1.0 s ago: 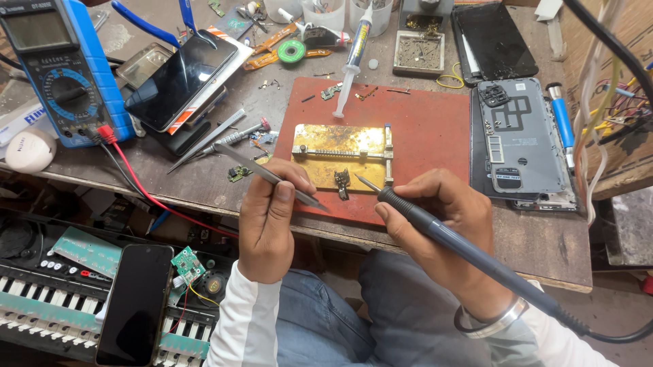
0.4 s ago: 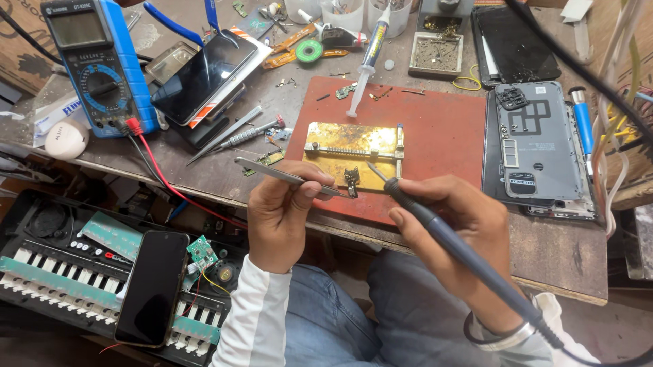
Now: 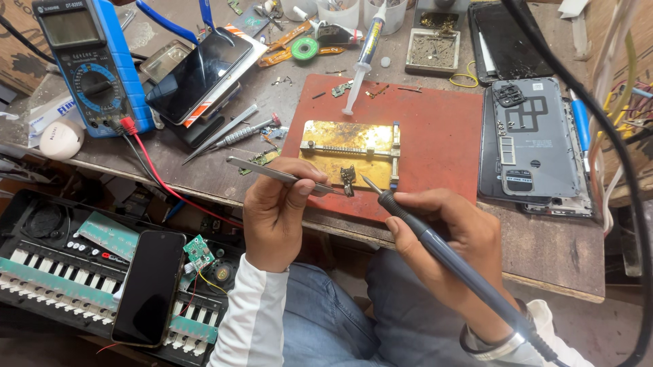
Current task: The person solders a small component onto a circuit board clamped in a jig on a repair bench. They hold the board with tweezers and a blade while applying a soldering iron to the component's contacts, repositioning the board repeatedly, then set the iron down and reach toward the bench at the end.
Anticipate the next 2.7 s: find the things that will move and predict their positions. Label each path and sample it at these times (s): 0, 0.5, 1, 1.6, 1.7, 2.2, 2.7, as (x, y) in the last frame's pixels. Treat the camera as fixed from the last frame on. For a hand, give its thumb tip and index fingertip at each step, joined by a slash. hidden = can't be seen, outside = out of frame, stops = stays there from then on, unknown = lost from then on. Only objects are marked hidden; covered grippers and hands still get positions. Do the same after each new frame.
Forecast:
metal tweezers: (285, 177) (280, 186) (305, 157) (335, 124) stops
grey-handled soldering iron: (447, 255) (476, 221) (491, 50) outside outside outside outside
left hand: (310, 181)/(316, 177) (306, 172)/(311, 155) (302, 133)/(324, 114) (288, 159)/(307, 143) (294, 163)/(310, 148) (326, 164)/(334, 150) (316, 164)/(324, 144)
right hand: (395, 220)/(406, 198) (416, 191)/(440, 175) (470, 33)/(480, 19) outside outside outside outside

